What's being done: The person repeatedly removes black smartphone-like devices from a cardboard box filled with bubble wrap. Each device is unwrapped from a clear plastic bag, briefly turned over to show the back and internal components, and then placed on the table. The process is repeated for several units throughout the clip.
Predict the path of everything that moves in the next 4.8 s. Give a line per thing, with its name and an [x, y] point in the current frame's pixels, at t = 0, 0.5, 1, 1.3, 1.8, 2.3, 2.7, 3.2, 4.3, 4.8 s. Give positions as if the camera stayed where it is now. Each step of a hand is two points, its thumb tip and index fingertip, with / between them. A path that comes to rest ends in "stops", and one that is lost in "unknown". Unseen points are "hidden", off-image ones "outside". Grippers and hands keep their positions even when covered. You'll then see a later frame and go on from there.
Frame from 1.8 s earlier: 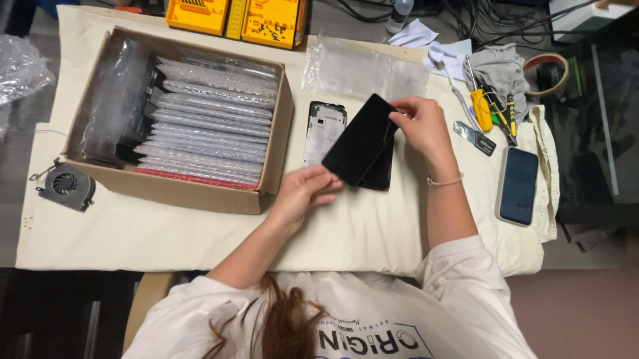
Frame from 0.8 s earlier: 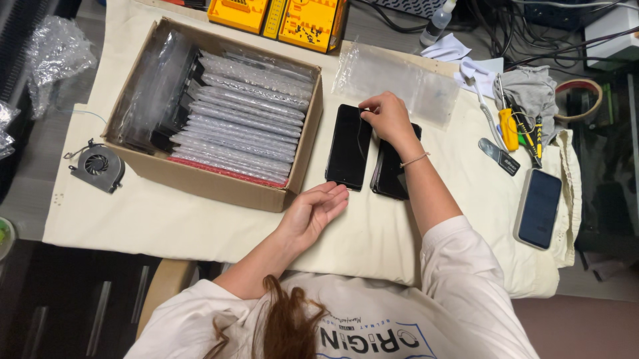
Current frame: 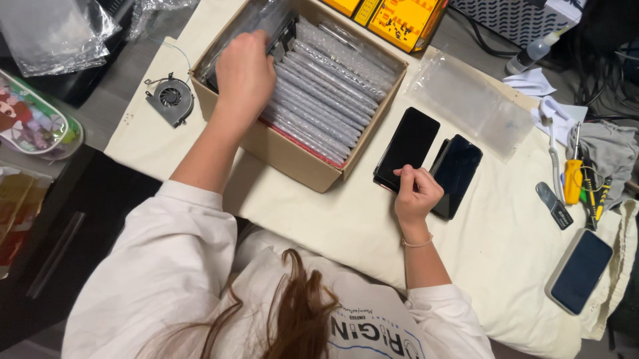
black and silver phone frame: hidden hidden [267, 55] [380, 86] [500, 197] [425, 188] [405, 189] [412, 183] [408, 206] [440, 206]
clear plastic bag: hidden [273, 34] [263, 44] [375, 82] [507, 189] [460, 184] [451, 194] [449, 193] [425, 206] [443, 201]
left hand: [265, 59]/[261, 53] [264, 58]/[252, 28] [247, 21]/[236, 18] [354, 93]/[336, 54] [470, 200]/[461, 144] [416, 170]/[419, 161] [401, 168]/[403, 159] [406, 163]/[410, 153] [411, 190]/[415, 179] [407, 180]/[413, 171]
right hand: [409, 165]/[395, 175] [407, 168]/[396, 178] [406, 169]/[394, 178] [412, 170]/[403, 163] [516, 216]/[529, 229] [465, 226]/[512, 231] [507, 220]/[513, 224] [501, 225]/[511, 230] [451, 262]/[447, 234] [478, 255]/[485, 224]

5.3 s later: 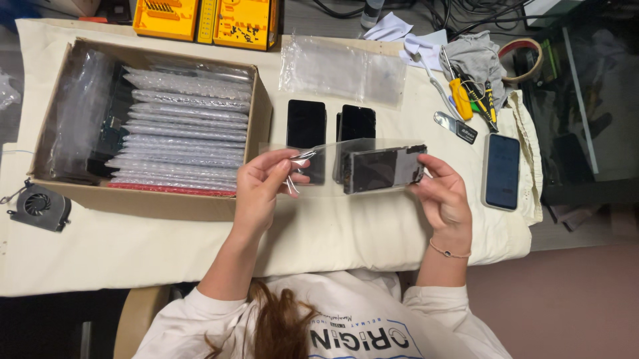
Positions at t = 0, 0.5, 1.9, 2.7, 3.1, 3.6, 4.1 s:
black and silver phone frame: [385, 169] [403, 148] [357, 140] stops
clear plastic bag: [337, 168] [289, 157] [334, 161] [359, 67] [354, 61] [350, 65] [343, 69]
left hand: [289, 161]/[296, 151] [216, 158]/[221, 143] [256, 157]/[263, 144] [305, 48]/[307, 58] [304, 35]/[300, 41] [308, 45]/[289, 29] [347, 87]/[340, 63]
right hand: [419, 184]/[421, 158] [434, 122]/[434, 117] [382, 184]/[392, 156] [429, 57]/[430, 58] [404, 44]/[407, 49] [403, 50]/[410, 52] [427, 53]/[429, 51]

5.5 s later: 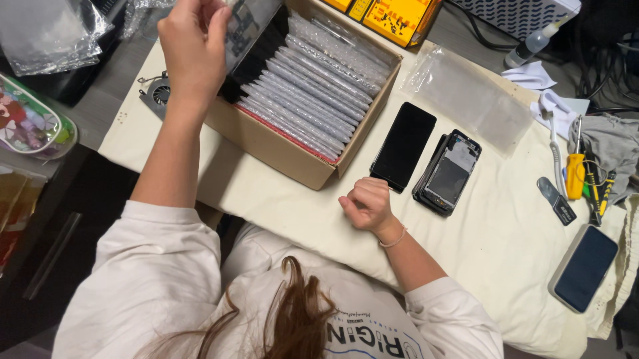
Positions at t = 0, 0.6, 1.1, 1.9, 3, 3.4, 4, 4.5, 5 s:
blue circuit board: [243, 30] [448, 149] [439, 174] [416, 173] [411, 194] [411, 193] [413, 206] [447, 210] [454, 207]
clear plastic bag: [248, 25] [472, 143] [458, 168] [444, 172] [441, 200] [439, 199] [416, 200] [429, 192] [414, 192]
left hand: [223, 11]/[222, 19] [422, 155]/[421, 135] [417, 160]/[401, 119] [375, 150]/[402, 152] [379, 170]/[382, 151] [378, 170]/[382, 152] [382, 174]/[389, 168] [362, 160]/[372, 154] [363, 166]/[377, 164]
right hand: [341, 196]/[353, 206] [439, 160]/[454, 152] [482, 173]/[494, 168] [480, 212]/[537, 210] [509, 234]/[505, 224] [520, 234]/[519, 233] [474, 252]/[446, 227] [533, 249]/[480, 222] [549, 248]/[489, 215]

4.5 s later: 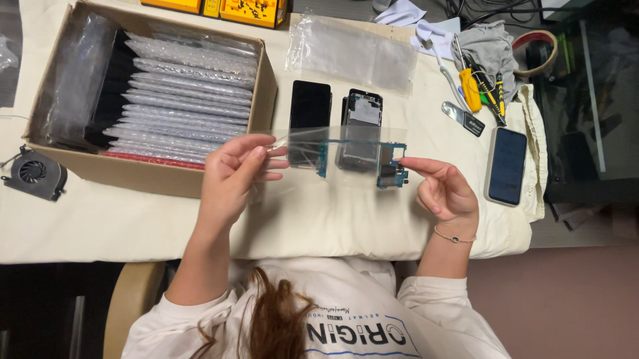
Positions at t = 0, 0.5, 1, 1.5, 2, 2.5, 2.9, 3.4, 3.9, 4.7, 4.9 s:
blue circuit board: [377, 162] [380, 156] [372, 133] [363, 128] [361, 128] [361, 128] [361, 128] [361, 128] [367, 126] [311, 101] [309, 101]
clear plastic bag: [334, 155] [319, 161] [236, 137] [240, 143] [304, 155] [372, 101] [369, 45] [351, 45] stops
left hand: [263, 149]/[273, 139] [264, 155]/[279, 148] [138, 149]/[168, 143] [169, 155]/[195, 147] [280, 180]/[304, 180] [333, 61]/[348, 65] [333, 14]/[321, 25] [340, 67]/[341, 58] [333, 100]/[343, 96] [299, 136]/[295, 120] [292, 132]/[288, 120]
right hand: [454, 166]/[406, 161] [463, 160]/[408, 151] [436, 133]/[395, 132] [400, 132]/[388, 120] [355, 166]/[376, 112] [427, 132]/[422, 135] [418, 45]/[422, 54] [395, 94]/[400, 101] [381, 144]/[382, 144] [328, 79]/[330, 82] [325, 79]/[326, 81]

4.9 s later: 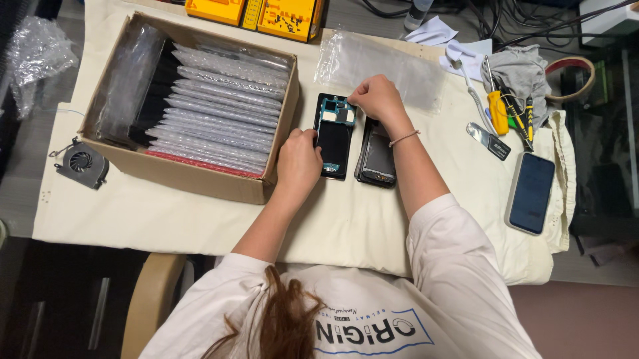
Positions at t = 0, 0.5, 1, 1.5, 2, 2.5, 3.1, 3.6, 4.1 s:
phone display with gray metal backing: hidden hidden hidden hidden [241, 56] [321, 144] [348, 179] [353, 183] [346, 176]
clear plastic bag: hidden hidden hidden [244, 50] [232, 46] [350, 127] [368, 172] [384, 180] [376, 177]
left hand: [316, 150]/[313, 138] [327, 154]/[315, 138] [291, 163]/[283, 153] [259, 159]/[252, 148] [252, 155]/[229, 123] [282, 168]/[291, 149] [315, 182]/[300, 193] [331, 183]/[335, 176] [323, 173]/[324, 163]
right hand: [352, 100]/[353, 101] [344, 108]/[348, 108] [273, 62]/[271, 59] [261, 42]/[263, 46] [256, 6]/[258, 9] [425, 60]/[415, 57] [507, 165]/[462, 145] [454, 185]/[459, 187] [448, 194]/[444, 188]

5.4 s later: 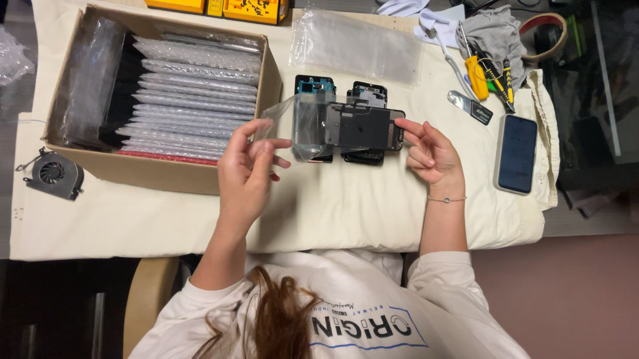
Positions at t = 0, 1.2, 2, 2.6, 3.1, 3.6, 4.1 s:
phone display with gray metal backing: [364, 128] [360, 124] [360, 124] [360, 124] [362, 121] [360, 120] [366, 111]
clear plastic bag: [295, 125] [321, 121] [368, 43] [359, 38] stops
left hand: [266, 145]/[269, 124] [295, 172]/[314, 154] [317, 18]/[318, 23] [312, 29]/[301, 19] [350, 106]/[326, 89] [339, 112]/[326, 114] [328, 78]/[362, 87]
right hand: [426, 124]/[398, 121] [381, 133]/[413, 102] [434, 45]/[432, 48] [409, 46]/[416, 51] [403, 115]/[400, 117] [397, 128]/[395, 126] [385, 144]/[388, 142]

